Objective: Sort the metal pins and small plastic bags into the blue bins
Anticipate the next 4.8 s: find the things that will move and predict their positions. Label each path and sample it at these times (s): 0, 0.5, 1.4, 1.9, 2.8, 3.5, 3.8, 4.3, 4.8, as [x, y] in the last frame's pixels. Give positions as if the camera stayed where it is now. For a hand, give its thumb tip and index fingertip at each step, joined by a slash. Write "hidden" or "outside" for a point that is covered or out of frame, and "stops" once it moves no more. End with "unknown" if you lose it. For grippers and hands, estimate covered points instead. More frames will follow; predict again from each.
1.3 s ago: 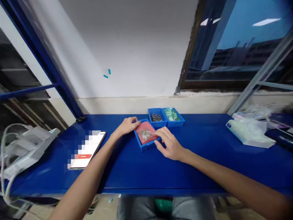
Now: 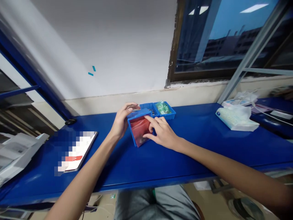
blue plastic bin: [140, 126] [145, 128] [135, 121] [128, 118] [131, 115] [133, 114] stops
stack of red plastic bags: [141, 130] [147, 130] [144, 134] [149, 127] [158, 132] [156, 133] [155, 133] [161, 137] [161, 138]
left hand: [135, 110]/[138, 107] [141, 114]/[143, 112] [128, 111]/[129, 109] [122, 114]/[121, 110] [133, 121]/[137, 119] [149, 128]/[150, 124] [153, 134]/[155, 120] [153, 137]/[159, 126] [153, 138]/[154, 132]
right hand: [145, 135]/[144, 117] [149, 132]/[146, 119] [151, 132]/[147, 127] [154, 127]/[154, 121] [161, 124]/[158, 124] [157, 133]/[149, 121] [162, 140]/[155, 127] [167, 135]/[165, 130] [162, 137]/[163, 133]

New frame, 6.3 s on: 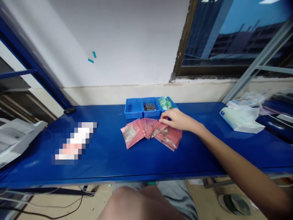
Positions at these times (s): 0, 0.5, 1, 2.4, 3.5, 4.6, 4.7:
right hand: [160, 120]/[162, 123] [161, 119]/[162, 122] [163, 114]/[162, 114] [165, 112]/[159, 110] stops

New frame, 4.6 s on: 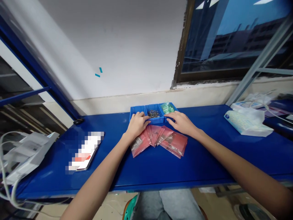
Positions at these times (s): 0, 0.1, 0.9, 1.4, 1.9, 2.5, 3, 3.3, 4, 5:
blue plastic bin: [154, 114] [154, 114] [154, 114] [155, 111] [168, 113] [164, 117] [162, 119] [160, 122] [160, 123] [160, 120]
stack of red plastic bags: [158, 139] [158, 139] [158, 139] [158, 139] [158, 139] [156, 143] [156, 147] [154, 148] [156, 151] [156, 151]
pile of metal pins: [154, 114] [154, 114] [154, 114] [154, 111] [167, 114] [165, 122] [164, 124] [162, 130] [158, 135] [159, 143]
left hand: [150, 120]/[150, 118] [150, 120]/[150, 118] [151, 121]/[150, 119] [151, 118]/[150, 118] [160, 123]/[159, 120] [153, 146]/[151, 137] [154, 150]/[150, 135] [159, 157]/[149, 136] [164, 148]/[149, 132] [164, 144]/[153, 131]
right hand: [168, 119]/[163, 116] [168, 119]/[163, 116] [167, 120]/[163, 117] [167, 116]/[165, 113] [171, 107]/[167, 107] [168, 112]/[166, 105] [165, 117]/[167, 104] [163, 122]/[165, 104] [162, 131]/[166, 108] [166, 130]/[169, 111]

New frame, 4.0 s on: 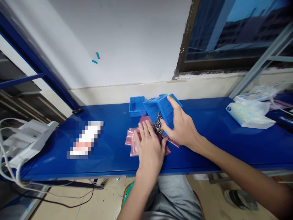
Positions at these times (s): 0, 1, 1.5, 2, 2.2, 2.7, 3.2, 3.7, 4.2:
blue plastic bin: [160, 112] [164, 108] [171, 104] [178, 92] [160, 93] [151, 101] [152, 102] [156, 101] [156, 101]
blue plastic bin: [176, 101] [176, 101] [176, 101] [176, 101] [176, 101] [176, 101] [176, 101] [171, 99] [172, 102]
pile of metal pins: [158, 125] [159, 133] stops
left hand: [164, 137]/[149, 122] [164, 134]/[153, 121] [162, 134]/[158, 120] [154, 124]/[154, 110] [147, 113]/[147, 101] [147, 111]/[148, 106] [146, 110]/[147, 104] [148, 109]/[150, 108] [148, 109]/[151, 108]
right hand: [163, 120]/[168, 95] [167, 120]/[171, 99] [171, 115]/[179, 95] [179, 98]/[193, 76] [165, 92]/[166, 83] [157, 99]/[156, 95] [159, 102]/[157, 102] [166, 96]/[166, 95] [177, 103]/[176, 104]

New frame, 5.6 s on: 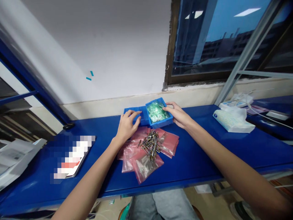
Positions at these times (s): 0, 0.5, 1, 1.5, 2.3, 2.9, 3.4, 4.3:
blue plastic bin: [159, 113] [154, 118] [156, 117] [160, 115] [159, 117] [157, 120] [160, 118] [159, 113]
bunch of green plastic bags: [157, 112] [153, 118] [153, 118] [160, 116] [159, 120] [157, 123] [160, 122] [152, 125]
left hand: [141, 117]/[143, 112] [155, 126]/[152, 116] [148, 118]/[145, 117] [139, 122]/[134, 127] [160, 129]/[157, 110] [153, 123]/[155, 120] [142, 128]/[142, 124] [164, 155]/[154, 131]
right hand: [163, 108]/[164, 104] [157, 113]/[160, 105] [159, 111]/[162, 106] [164, 110]/[168, 103] [161, 114]/[164, 104] [159, 116]/[164, 104] [162, 113]/[166, 104] [160, 118]/[162, 102]

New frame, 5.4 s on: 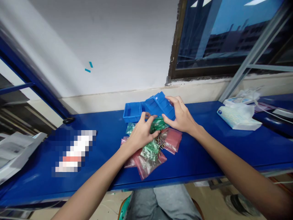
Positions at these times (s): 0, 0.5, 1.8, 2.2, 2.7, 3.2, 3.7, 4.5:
blue plastic bin: [160, 108] [166, 102] [173, 106] [167, 107] stops
left hand: [159, 130]/[158, 115] [158, 131]/[163, 122] [166, 145]/[171, 138] [170, 149]/[167, 137] [171, 146]/[168, 134] [171, 148]/[168, 133] [142, 117]/[144, 113] [144, 115]/[146, 114]
right hand: [164, 116]/[165, 97] [169, 111]/[171, 91] [180, 105]/[179, 103] [172, 107]/[172, 103] [170, 109]/[170, 104] [168, 108]/[169, 104] [165, 111]/[160, 110] [159, 113]/[158, 113]

